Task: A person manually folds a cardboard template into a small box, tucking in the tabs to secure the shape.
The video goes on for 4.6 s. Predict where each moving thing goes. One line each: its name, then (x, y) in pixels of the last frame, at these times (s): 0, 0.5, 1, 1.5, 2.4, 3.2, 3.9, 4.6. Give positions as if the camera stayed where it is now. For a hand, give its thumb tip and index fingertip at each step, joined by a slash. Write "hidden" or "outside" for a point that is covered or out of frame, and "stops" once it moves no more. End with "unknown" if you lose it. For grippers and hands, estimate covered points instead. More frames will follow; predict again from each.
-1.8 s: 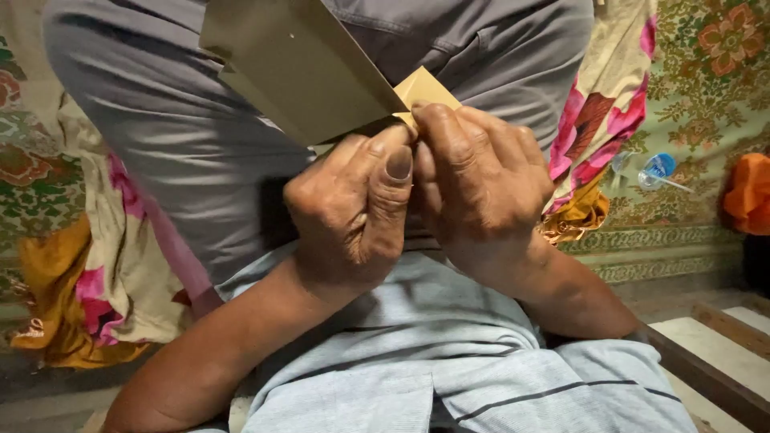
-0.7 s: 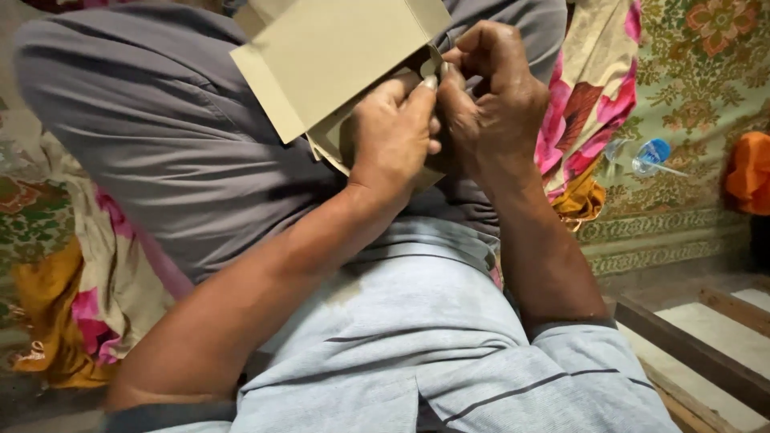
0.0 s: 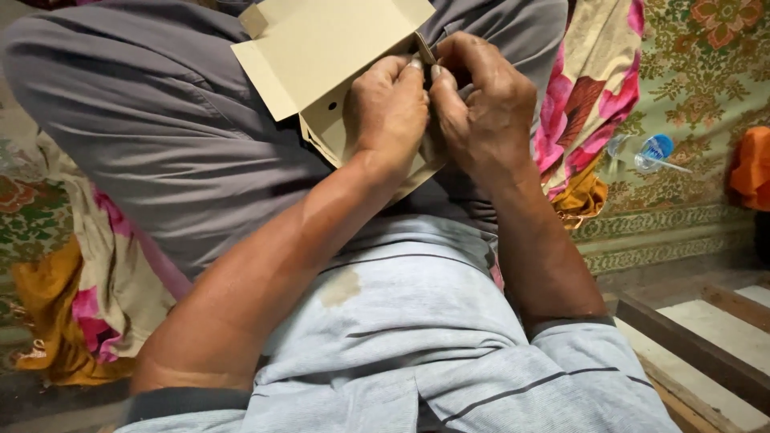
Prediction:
tan cardboard box with hinged lid: (343, 82) (347, 81) (361, 69) (354, 78) (349, 73) (337, 71) (349, 63) (312, 126)
left hand: (418, 63)/(433, 79) (417, 58)/(425, 90) (376, 111)/(386, 97) (239, 138)/(244, 128) (253, 137)/(257, 129) (253, 137)/(248, 124) (271, 120)/(273, 141) (216, 97)/(249, 97)
right hand: (445, 70)/(439, 56) (427, 49)/(436, 50) (435, 48)/(453, 63) (423, 44)/(443, 69) (427, 51)/(446, 82) (437, 41)/(447, 76) (440, 78)/(440, 105) (418, 278)/(427, 260)

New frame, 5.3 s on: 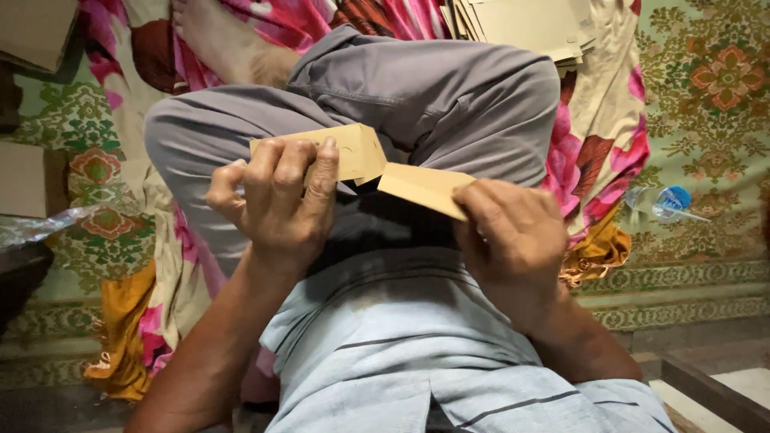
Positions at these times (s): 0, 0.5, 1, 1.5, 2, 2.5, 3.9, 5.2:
tan cardboard box with hinged lid: (363, 162) (372, 183) (371, 178) (367, 179) (362, 179) (351, 146) (406, 149) (419, 166)
left hand: (306, 155)/(330, 143) (315, 201)/(293, 168) (360, 245)/(357, 241) (298, 200)/(328, 251) (309, 183)/(350, 225) (361, 141)/(368, 181) (471, 177)/(456, 174) (409, 179)/(412, 167)
right hand: (457, 208)/(461, 194) (431, 229)/(428, 215) (422, 237)/(432, 208) (418, 235)/(424, 208) (415, 233)/(414, 216) (411, 233)/(418, 207) (514, 165)/(503, 166) (467, 179)/(479, 200)

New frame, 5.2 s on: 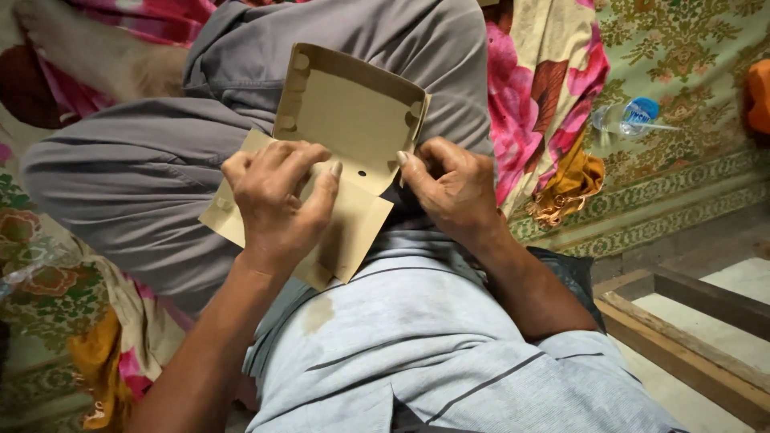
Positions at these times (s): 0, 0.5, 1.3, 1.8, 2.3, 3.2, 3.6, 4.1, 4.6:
tan cardboard box with hinged lid: (340, 154) (329, 143) (313, 141) (302, 146) (297, 146) (283, 140) (277, 148) (283, 151) (284, 155)
left hand: (332, 171)/(330, 158) (391, 194)/(376, 186) (361, 179)/(365, 176) (349, 181)/(353, 178) (348, 175)/(352, 171) (345, 163)/(351, 159) (342, 175)/(348, 171) (338, 180)/(346, 176) (343, 183)/(348, 181)
right hand: (400, 155)/(418, 175) (402, 156)/(417, 178) (403, 167)/(396, 173) (384, 163)/(382, 166) (371, 164)/(374, 172) (368, 158)/(361, 162) (358, 166)/(355, 172) (363, 166)/(359, 168) (356, 171)/(361, 174)

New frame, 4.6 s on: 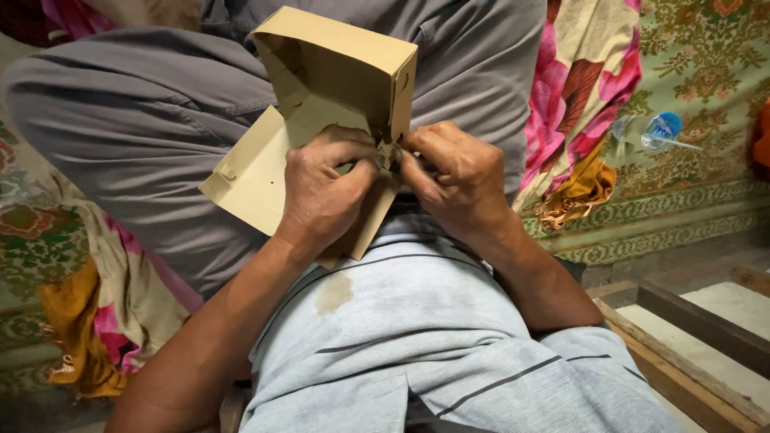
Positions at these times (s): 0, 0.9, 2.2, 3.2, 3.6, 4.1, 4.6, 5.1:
tan cardboard box with hinged lid: (319, 118) (318, 114) (323, 112) (321, 100) (325, 96) stops
left hand: (377, 158)/(382, 156) (391, 160)/(391, 130) (394, 157)/(392, 157) (379, 143)/(381, 143) (353, 136)/(347, 124) (377, 149)/(374, 141) (359, 150)/(366, 150) (349, 138)/(358, 145)
right hand: (395, 147)/(400, 151) (417, 142)/(411, 144) (418, 146)/(415, 150) (403, 126)/(403, 138) (406, 104)/(405, 121) (409, 101)/(405, 116) (402, 101)/(393, 109) (392, 103)/(392, 109)

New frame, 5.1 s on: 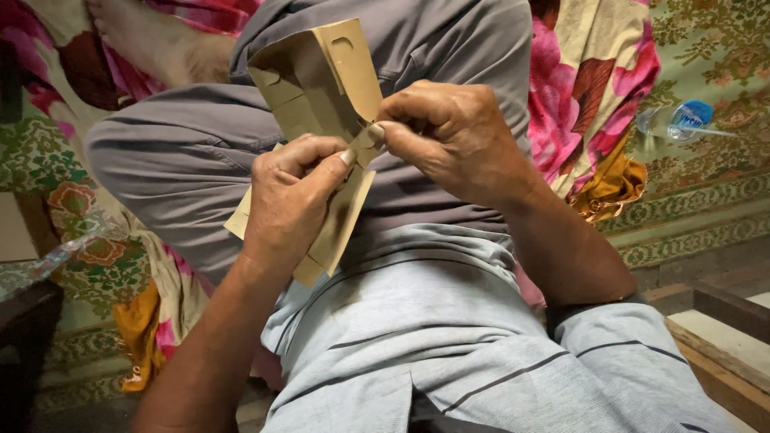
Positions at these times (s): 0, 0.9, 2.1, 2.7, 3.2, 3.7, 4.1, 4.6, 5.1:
tan cardboard box with hinged lid: (322, 126) (310, 138) (326, 151) (321, 154) (318, 155) (314, 152) (350, 134) (369, 136) (364, 138)
left hand: (346, 157)/(355, 163) (337, 167)/(340, 178) (340, 178)/(351, 170) (365, 186)/(351, 192) (368, 196)/(376, 185) (369, 193)/(360, 191) (409, 156)/(415, 151) (413, 154)/(422, 153) (417, 162)/(430, 153)
right hand: (375, 123)/(377, 129) (366, 136)/(373, 144) (384, 170)/(387, 174) (392, 186)/(389, 185) (391, 188)/(385, 186) (390, 182)/(386, 181) (427, 133)/(417, 134) (438, 153)/(434, 145) (437, 155)/(434, 151)

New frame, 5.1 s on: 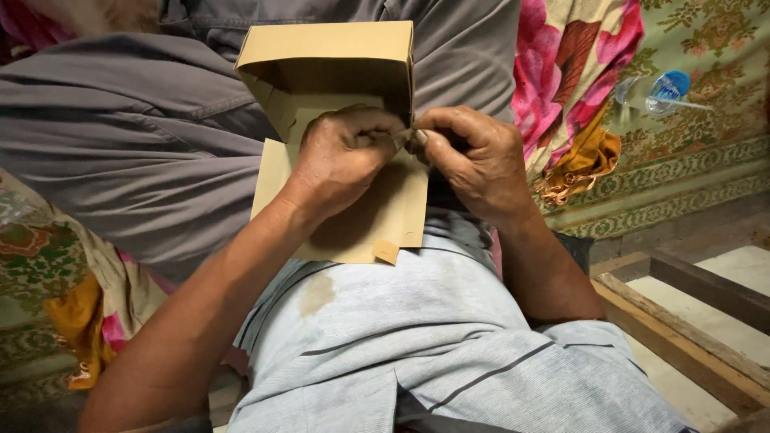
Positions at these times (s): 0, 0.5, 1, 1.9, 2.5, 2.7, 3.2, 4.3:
left hand: (397, 139)/(411, 129) (392, 140)/(403, 134) (388, 145)/(399, 139) (391, 131)/(396, 128) (387, 130)/(380, 129) (390, 123)/(381, 131) (378, 123)/(374, 134) (267, 68)/(253, 49)
right hand: (420, 131)/(416, 127) (421, 141)/(418, 133) (424, 167)/(428, 147) (421, 158)/(422, 117) (413, 138)/(413, 137) (410, 136)/(412, 135) (405, 142)/(415, 135) (393, 118)/(412, 119)

